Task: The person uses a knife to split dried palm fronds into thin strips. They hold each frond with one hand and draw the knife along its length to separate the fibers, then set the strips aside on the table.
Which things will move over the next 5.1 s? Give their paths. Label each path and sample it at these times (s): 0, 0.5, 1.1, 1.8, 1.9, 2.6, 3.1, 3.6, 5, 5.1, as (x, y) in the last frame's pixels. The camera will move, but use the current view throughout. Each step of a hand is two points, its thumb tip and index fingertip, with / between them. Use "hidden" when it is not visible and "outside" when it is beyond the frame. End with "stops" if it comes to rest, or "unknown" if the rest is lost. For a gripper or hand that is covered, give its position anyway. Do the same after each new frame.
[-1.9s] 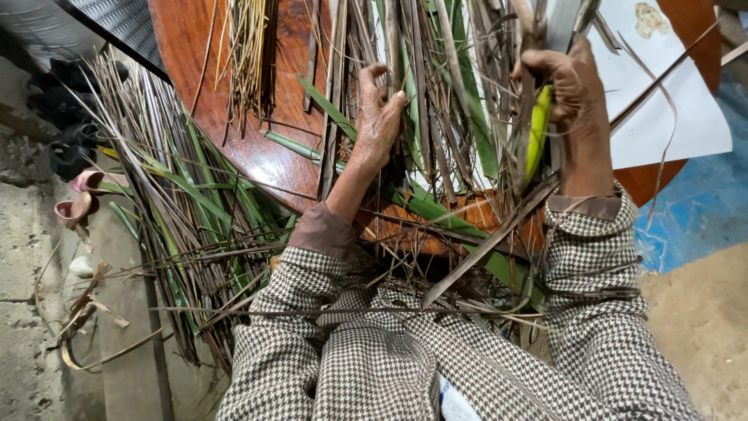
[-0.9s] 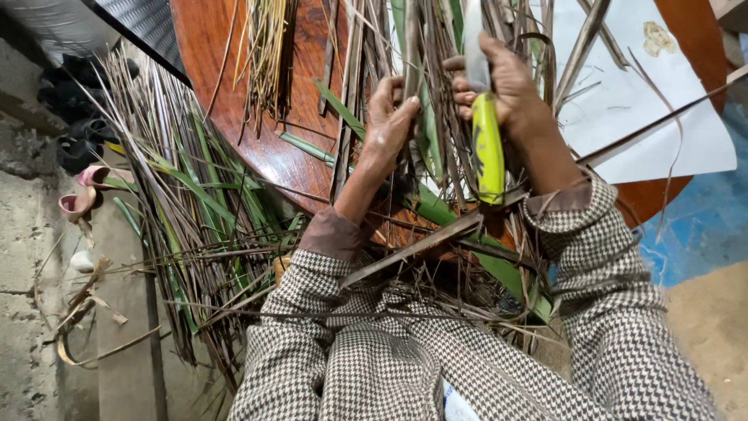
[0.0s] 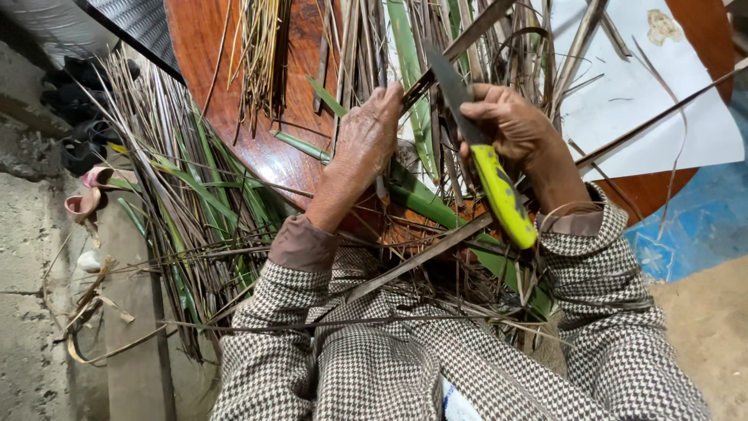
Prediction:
knife with yellow-green handle: (482, 147) (502, 139) (497, 138) (487, 173) (487, 173) (479, 163) (494, 141) (485, 152) (481, 142) (482, 140)
long dried brown palm frond: (462, 44) (475, 54) (502, 59) (463, 57) (464, 56) (464, 89) (447, 102) (447, 104) (437, 104) (437, 102)
left hand: (383, 114)/(393, 105) (382, 103)/(376, 106) (418, 96)/(415, 97) (386, 95)/(392, 89) (387, 95)/(392, 90) (426, 123)/(424, 115) (382, 150)/(389, 142) (395, 139)/(400, 137) (372, 150)/(373, 150) (373, 151)/(372, 151)
right hand: (461, 108)/(456, 100) (466, 107)/(448, 82) (466, 100)/(466, 104) (452, 134)/(440, 118) (453, 133)/(441, 118) (448, 124)/(442, 116) (464, 102)/(459, 97) (460, 109)/(456, 100) (468, 100)/(466, 101) (468, 99)/(466, 101)

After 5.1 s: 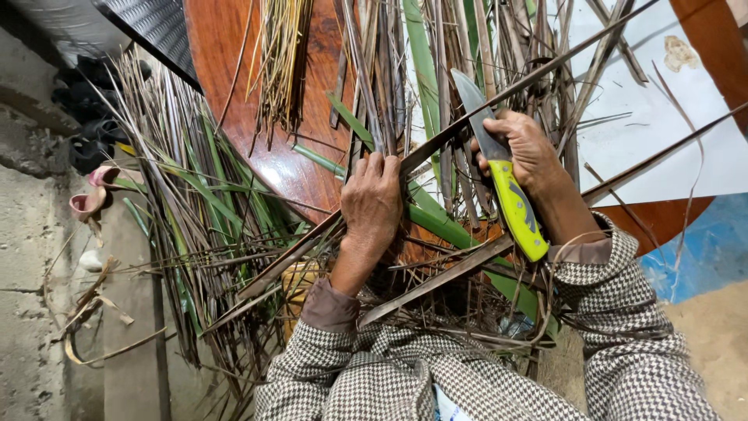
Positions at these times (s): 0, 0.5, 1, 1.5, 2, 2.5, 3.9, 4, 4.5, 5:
long dried brown palm frond: (456, 126) (457, 127) (456, 126) (456, 129) (455, 128) (454, 128) (450, 129) (449, 131) (414, 163) (385, 167)
left hand: (390, 173)/(390, 173) (390, 173)/(391, 172) (391, 173)/(391, 171) (392, 176)/(392, 171) (391, 172)/(392, 167) (392, 172)/(393, 166) (396, 168)/(395, 167) (395, 168)/(395, 167) (381, 182)/(378, 187) (370, 173)/(364, 172)

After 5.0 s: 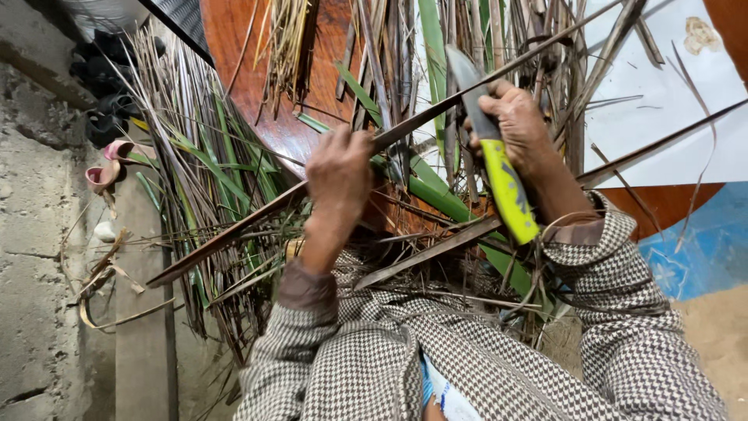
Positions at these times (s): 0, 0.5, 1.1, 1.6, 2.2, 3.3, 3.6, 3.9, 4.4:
knife with yellow-green handle: (491, 144) (480, 157) (495, 146) (499, 147) (489, 158) (503, 143) (497, 150) (494, 153) (525, 121)
long dried brown palm frond: (386, 138) (361, 171) (346, 176) (356, 186) (364, 195) (369, 189) (367, 201) (368, 198) (349, 197)
left hand: (371, 143)/(365, 143) (420, 116)/(422, 113) (402, 132)/(395, 133) (412, 135)/(415, 129) (428, 124)/(427, 124) (413, 147)/(407, 150) (430, 136)/(426, 130) (416, 135)/(421, 139) (395, 138)/(391, 148)
right hand: (480, 100)/(474, 98) (456, 116)/(449, 114) (478, 105)/(472, 102) (474, 109)/(471, 105) (463, 119)/(459, 113) (485, 101)/(484, 94) (475, 109)/(473, 101) (469, 114)/(468, 106) (522, 81)/(518, 71)

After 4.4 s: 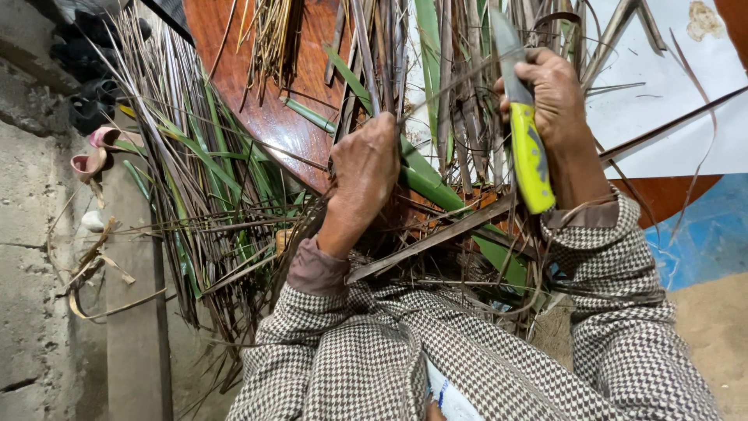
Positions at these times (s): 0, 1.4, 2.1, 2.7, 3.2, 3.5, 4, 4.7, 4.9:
knife with yellow-green handle: (521, 110) (505, 138) (540, 106) (532, 111) (500, 138) (519, 119) (520, 116) (543, 119) (527, 135)
long dried brown palm frond: (339, 187) (365, 175) (385, 146) (402, 134) (411, 124) (428, 109) (458, 87) (462, 73) (466, 74)
left hand: (386, 126)/(383, 136) (411, 117)/(405, 116) (400, 124)/(393, 130) (401, 123)/(394, 129) (407, 116)/(399, 122) (395, 121)/(388, 123) (388, 127)/(384, 126) (379, 119)/(376, 125) (379, 120)/(376, 126)
right hand: (519, 67)/(515, 57) (474, 96)/(463, 73) (530, 51)/(523, 37) (518, 58)/(509, 42) (480, 92)/(486, 87) (504, 74)/(502, 68) (509, 68)/(496, 54) (531, 91)/(537, 28) (510, 120)/(500, 62)

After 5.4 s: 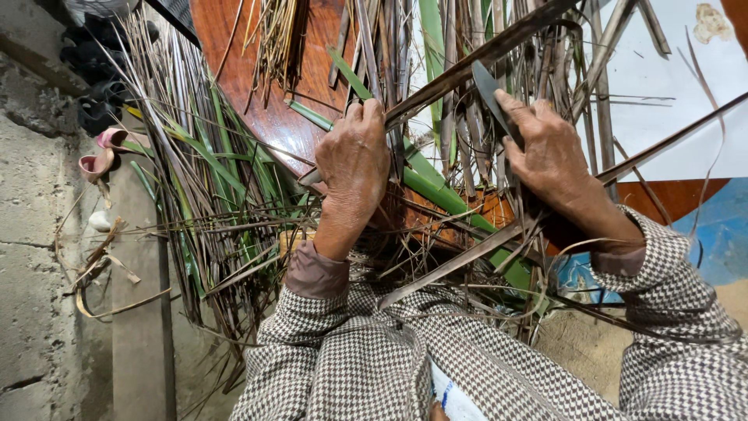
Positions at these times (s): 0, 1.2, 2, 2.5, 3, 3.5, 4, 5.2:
knife with yellow-green handle: (528, 146) (494, 119) (515, 113) (510, 110) (517, 102) (503, 119) (498, 122) (492, 140)
long dried brown palm frond: (467, 68) (479, 63) (476, 62) (473, 58) (509, 53) (493, 46) (473, 35) (449, 33)
left hand: (379, 121)/(373, 121) (414, 99)/(411, 111) (406, 126)/(399, 137) (423, 114)/(421, 130) (456, 105)/(456, 101) (473, 57)/(476, 60) (461, 45)/(471, 60) (450, 58)/(451, 62)
right hand: (513, 135)/(503, 90) (457, 106)/(467, 87) (470, 95)/(493, 63) (463, 96)/(484, 75) (480, 83)/(496, 83) (461, 104)/(484, 104) (468, 108)/(479, 108) (442, 149)/(452, 99)

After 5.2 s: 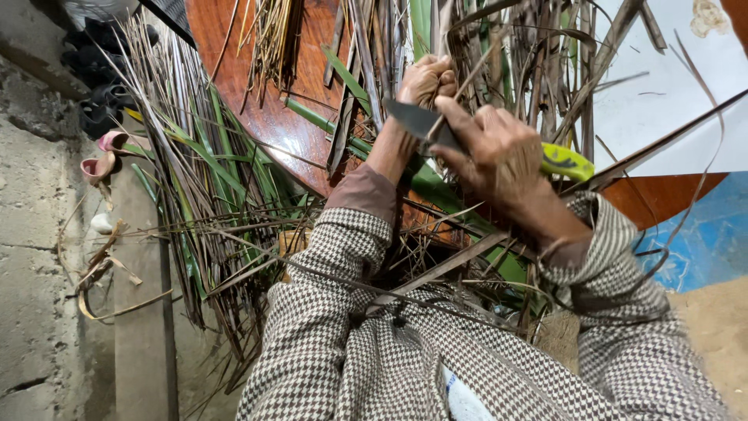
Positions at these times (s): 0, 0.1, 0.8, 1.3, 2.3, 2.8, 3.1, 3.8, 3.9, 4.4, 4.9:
knife with yellow-green handle: (489, 138) (488, 138) (462, 162) (481, 155) (582, 118) (529, 78) (530, 76) (537, 91) (536, 89) (599, 46) (520, 73)
long dried brown palm frond: (446, 33) (450, 33) (457, 95) (355, 52) (405, 64) (403, 58) (403, 56) (403, 60) (399, 59) (411, 62) (433, 62)
pile of dried and green palm leaves: (505, 68) (505, 68) (505, 68) (505, 68) (549, 55) (551, 48) (552, 51) (550, 58) (550, 59) (527, 64) (527, 64)
left hand: (448, 57)/(448, 62) (454, 58)/(454, 66) (456, 87)/(467, 115) (360, 47)/(369, 60) (399, 86)/(411, 101) (399, 90)/(411, 105) (393, 91)/(407, 107) (393, 97)/(409, 108) (389, 97)/(404, 104) (389, 109)/(400, 116) (403, 115)/(403, 126)
right hand: (438, 147)/(448, 97) (440, 149)/(448, 97) (421, 195)/(409, 147) (423, 181)/(419, 123) (540, 104)/(529, 91) (475, 68)/(493, 65) (490, 70)/(495, 54) (486, 76)/(500, 69) (480, 70)/(500, 65) outside (559, 16)/(523, 23)

